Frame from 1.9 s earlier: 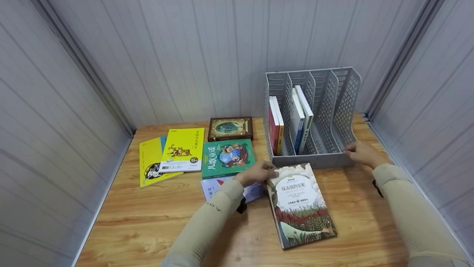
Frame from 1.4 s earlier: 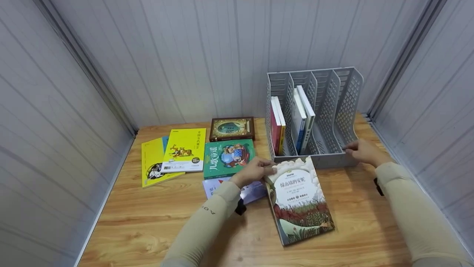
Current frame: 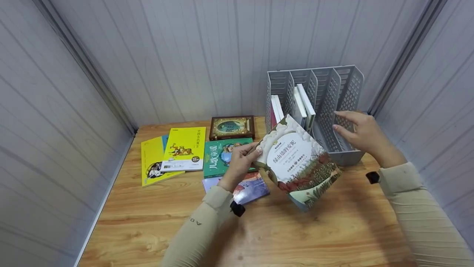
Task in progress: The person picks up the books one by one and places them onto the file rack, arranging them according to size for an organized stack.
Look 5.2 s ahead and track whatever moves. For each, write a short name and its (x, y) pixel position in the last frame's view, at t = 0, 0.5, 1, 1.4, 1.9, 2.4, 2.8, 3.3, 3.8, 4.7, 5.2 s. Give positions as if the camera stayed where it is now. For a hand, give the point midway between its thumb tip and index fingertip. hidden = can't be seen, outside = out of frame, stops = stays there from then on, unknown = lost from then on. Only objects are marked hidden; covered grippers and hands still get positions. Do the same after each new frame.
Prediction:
white book with floral illustrated cover: (297, 162) (294, 147) (293, 136) (292, 129) (294, 128) (298, 127) (303, 124) (316, 105) (325, 86) (332, 92) (330, 97)
left hand: (261, 145) (255, 139) (251, 135) (251, 133) (257, 135) (263, 137) (270, 132) (262, 134) (266, 138) (278, 154) (281, 155)
right hand: (331, 119) (316, 126) (301, 141) (288, 151) (288, 143) (290, 134) (297, 127) (318, 111) (336, 100) (332, 106) (327, 106)

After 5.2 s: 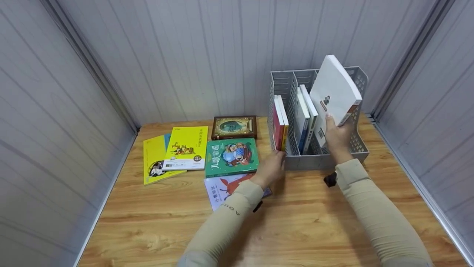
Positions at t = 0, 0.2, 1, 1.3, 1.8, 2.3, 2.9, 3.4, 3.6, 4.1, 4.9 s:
white book with floral illustrated cover: (334, 99) (330, 100) (320, 108) (318, 112) (315, 114) stops
left hand: (283, 156) (282, 158) (282, 157) (281, 158) (281, 158) (281, 158) (282, 157) (281, 158) (281, 159) (270, 160) (239, 167)
right hand: (331, 107) (326, 110) (315, 120) (311, 121) (310, 120) (307, 130) (307, 131) (309, 136) (311, 139) (312, 147) (310, 160)

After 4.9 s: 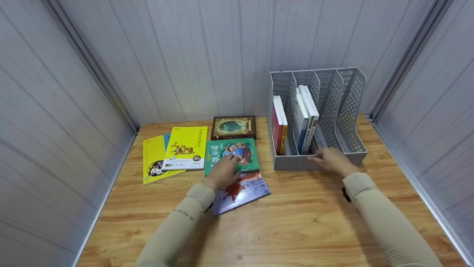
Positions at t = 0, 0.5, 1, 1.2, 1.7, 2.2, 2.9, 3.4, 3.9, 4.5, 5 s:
green cartoon book: (231, 156) (231, 156) (232, 156) (232, 156) (232, 156) (232, 155) (231, 153) (234, 152) (234, 151) (237, 144) (234, 132)
left hand: (238, 166) (221, 169) (217, 168) (216, 167) (217, 168) (216, 167) (209, 161) (213, 158) (214, 159) (215, 155) (213, 150)

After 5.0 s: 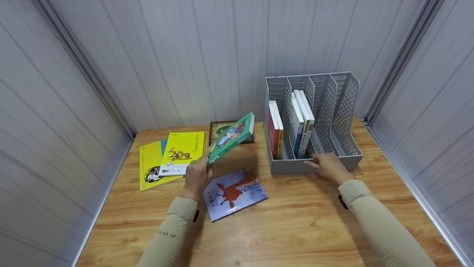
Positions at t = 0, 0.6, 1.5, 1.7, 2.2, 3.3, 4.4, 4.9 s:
green cartoon book: (230, 137) (230, 129) (252, 133) (257, 134) (271, 138) (288, 128) (315, 96) (327, 92)
left hand: (210, 155) (206, 147) (226, 144) (230, 143) (243, 146) (242, 144) (272, 160) (277, 163)
right hand: (307, 163) (307, 138) (267, 148) (262, 150) (264, 144) (284, 133) (329, 105) (336, 103)

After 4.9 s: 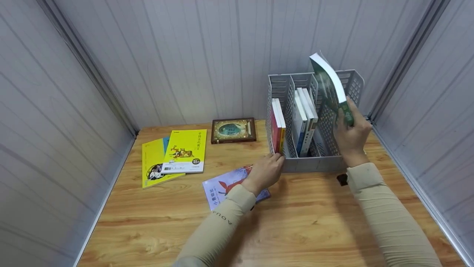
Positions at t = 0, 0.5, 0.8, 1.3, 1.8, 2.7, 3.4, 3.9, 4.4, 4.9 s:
green cartoon book: (331, 90) (338, 98) (337, 102) (332, 106) (327, 116) (322, 123) stops
right hand: (340, 101) (339, 111) (336, 112) (329, 114) (321, 123) (315, 131) (313, 135) (320, 133) (322, 141) (318, 148)

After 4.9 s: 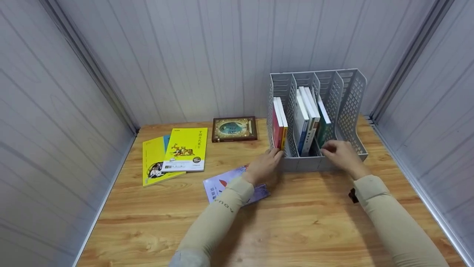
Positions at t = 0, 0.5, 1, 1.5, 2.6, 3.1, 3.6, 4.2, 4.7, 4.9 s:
brown ornate book: (234, 129) (234, 129) (234, 129) (235, 128) (235, 128) (233, 133) (232, 141) (231, 148) stops
left hand: (277, 159) (255, 152) (237, 144) (231, 140) (229, 140) (225, 150) (219, 157) (219, 160) (218, 156) (217, 156)
right hand: (320, 148) (311, 154) stops

